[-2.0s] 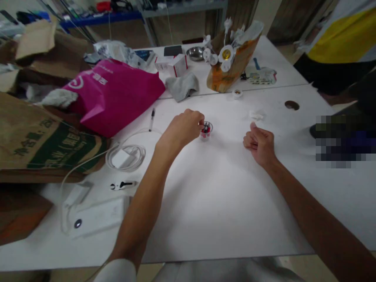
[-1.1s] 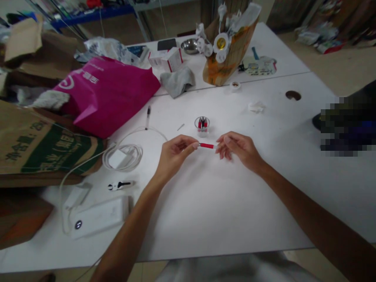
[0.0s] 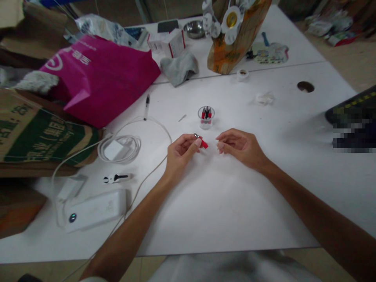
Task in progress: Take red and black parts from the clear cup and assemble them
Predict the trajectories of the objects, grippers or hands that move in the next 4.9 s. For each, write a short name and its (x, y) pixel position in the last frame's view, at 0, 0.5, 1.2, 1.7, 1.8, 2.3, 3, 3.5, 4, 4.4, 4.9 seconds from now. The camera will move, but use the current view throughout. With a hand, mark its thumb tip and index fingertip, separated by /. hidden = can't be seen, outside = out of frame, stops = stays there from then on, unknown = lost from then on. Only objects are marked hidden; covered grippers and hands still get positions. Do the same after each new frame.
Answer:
red connector with metal tip: (203, 143) (198, 118) hidden hidden hidden hidden hidden hidden hidden hidden hidden
black connector sleeve: hidden hidden hidden hidden hidden (209, 152) (213, 138) (211, 140) (211, 142) (210, 142) (211, 147)
left hand: (203, 140)/(201, 140) (199, 116)/(194, 114) (205, 115)/(204, 115) (213, 119)/(212, 118) (213, 113)/(211, 114) (209, 139)/(211, 143) (209, 144)/(206, 144) (207, 145)/(202, 141) (205, 144)/(203, 147) (208, 145)/(203, 146) (209, 146)/(211, 152)
right hand: (216, 148)/(218, 141) (217, 144)/(219, 143) (219, 146)/(219, 143) (219, 146)/(219, 144) (220, 146)/(220, 144) (223, 139)/(219, 141) (224, 137)/(222, 135) (220, 140)/(220, 140) (220, 140)/(220, 142) (219, 142)/(218, 140) (218, 146)/(215, 144)

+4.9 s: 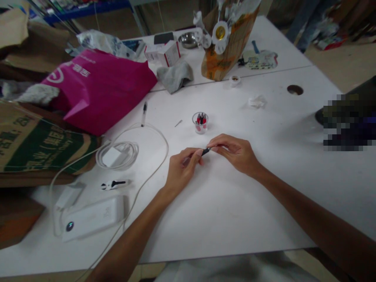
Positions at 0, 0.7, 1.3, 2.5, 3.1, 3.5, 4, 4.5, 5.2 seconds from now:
black connector sleeve: (205, 151) (201, 147) (185, 137) (183, 137) (185, 139) (189, 145) stops
small silver metal tip: hidden (207, 172) (188, 180) (229, 128) (228, 133) stops
left hand: (203, 150)/(206, 155) (201, 148)/(200, 148) (185, 140)/(185, 142) (192, 144)/(181, 133) (193, 147)/(185, 131) (195, 152)/(189, 140) (194, 154)/(189, 140) (177, 136)/(180, 138) (175, 135)/(179, 139)
right hand: (212, 149)/(209, 148) (208, 154)/(210, 148) (195, 184)/(187, 181) (226, 132)/(233, 124) (228, 134)/(228, 131) (230, 137)/(230, 135) (229, 136)/(231, 133) (249, 111)/(252, 116) (247, 112)/(251, 117)

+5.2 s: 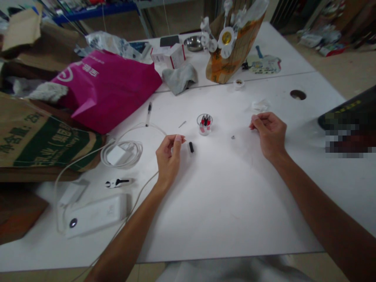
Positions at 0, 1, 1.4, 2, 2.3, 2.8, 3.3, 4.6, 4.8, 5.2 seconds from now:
red connector sleeve: hidden hidden hidden hidden (212, 121) (206, 155) (207, 153) (210, 154) (210, 154) (213, 154)
left hand: (181, 136)/(184, 139) (183, 136)/(185, 140) (181, 137)/(185, 141) (181, 138)/(186, 141) (184, 140)/(186, 141) (208, 159)/(212, 152) (208, 157)/(210, 152) (213, 160)/(209, 156) (211, 158)/(210, 155) (213, 161)/(215, 158)
right hand: (251, 115)/(255, 120) (249, 117)/(254, 121) (232, 121)/(233, 117) (198, 123)/(200, 125) (217, 115)/(217, 117) (213, 148)/(213, 151) (213, 152)/(212, 151) (216, 152)/(215, 148) (214, 155)/(215, 149) (218, 152)/(219, 144)

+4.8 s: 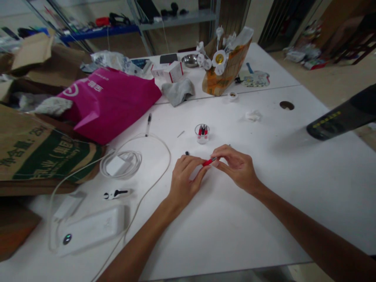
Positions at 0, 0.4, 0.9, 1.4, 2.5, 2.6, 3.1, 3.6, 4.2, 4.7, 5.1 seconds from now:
red connector sleeve: (207, 163) (210, 163) (216, 169) (191, 148) (203, 159) (203, 159) (205, 156) (199, 160) (192, 158) stops
small silver metal tip: (214, 158) (216, 157) (220, 157) (236, 134) (232, 145) stops
left hand: (209, 166)/(208, 164) (211, 169)/(213, 166) (217, 174)/(219, 179) (196, 154)/(187, 138) (196, 158)/(194, 152) (201, 161)/(197, 152) (210, 167)/(209, 159) (200, 167)/(201, 155) (192, 167)/(194, 155) stops
right hand: (212, 164)/(212, 158) (215, 161)/(216, 153) (220, 160)/(220, 152) (236, 137)/(236, 134) (231, 147)/(233, 146) stops

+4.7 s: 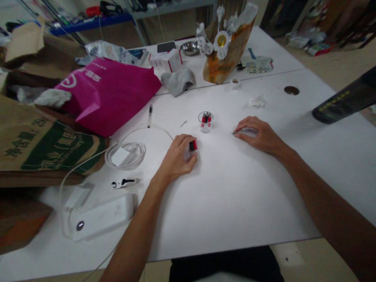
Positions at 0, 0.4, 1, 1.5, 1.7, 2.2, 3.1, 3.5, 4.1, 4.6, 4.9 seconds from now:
red connector sleeve: hidden hidden hidden hidden hidden hidden hidden hidden (205, 116) (221, 141) (216, 145)
left hand: (195, 154)/(198, 142) (196, 155)/(198, 142) (196, 155)/(198, 141) (196, 156)/(197, 140) (196, 155)/(197, 139) (195, 148)/(194, 136) (197, 111)/(200, 106) (202, 115)/(203, 114) (203, 112)/(202, 112) (222, 133)/(218, 133) (216, 142)/(213, 142)
right hand: (235, 135)/(235, 133) (235, 135)/(235, 133) (235, 135)/(235, 133) (237, 133)/(237, 129) (238, 130)/(238, 128) (245, 122)/(244, 123) (259, 119)/(254, 123) (259, 120)/(253, 123) (260, 120)/(255, 123) (229, 141)/(225, 135) (218, 149)/(217, 145)

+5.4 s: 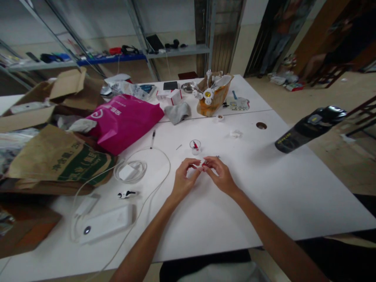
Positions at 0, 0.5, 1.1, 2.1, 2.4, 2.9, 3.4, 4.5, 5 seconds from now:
red connector sleeve: (203, 165) (201, 167) (203, 167) (204, 167) (202, 168) (204, 169) (190, 160) (179, 154) (178, 153)
small silver metal tip: hidden hidden hidden (209, 164) (208, 165) (209, 165) (227, 152) (225, 144) (227, 146)
left hand: (203, 167)/(201, 163) (201, 170)/(203, 166) (204, 171)/(206, 167) (204, 171)/(206, 165) (204, 169)/(205, 166) (205, 171)/(206, 166) (192, 163)/(189, 155) (186, 159)/(177, 148) (185, 158)/(176, 146)
right hand: (204, 168)/(203, 160) (204, 165)/(206, 163) (206, 165)/(208, 164) (209, 165)/(206, 161) (207, 168)/(205, 162) (208, 167)/(208, 160) (224, 155)/(227, 151) (224, 146)/(226, 144) (226, 147)/(228, 146)

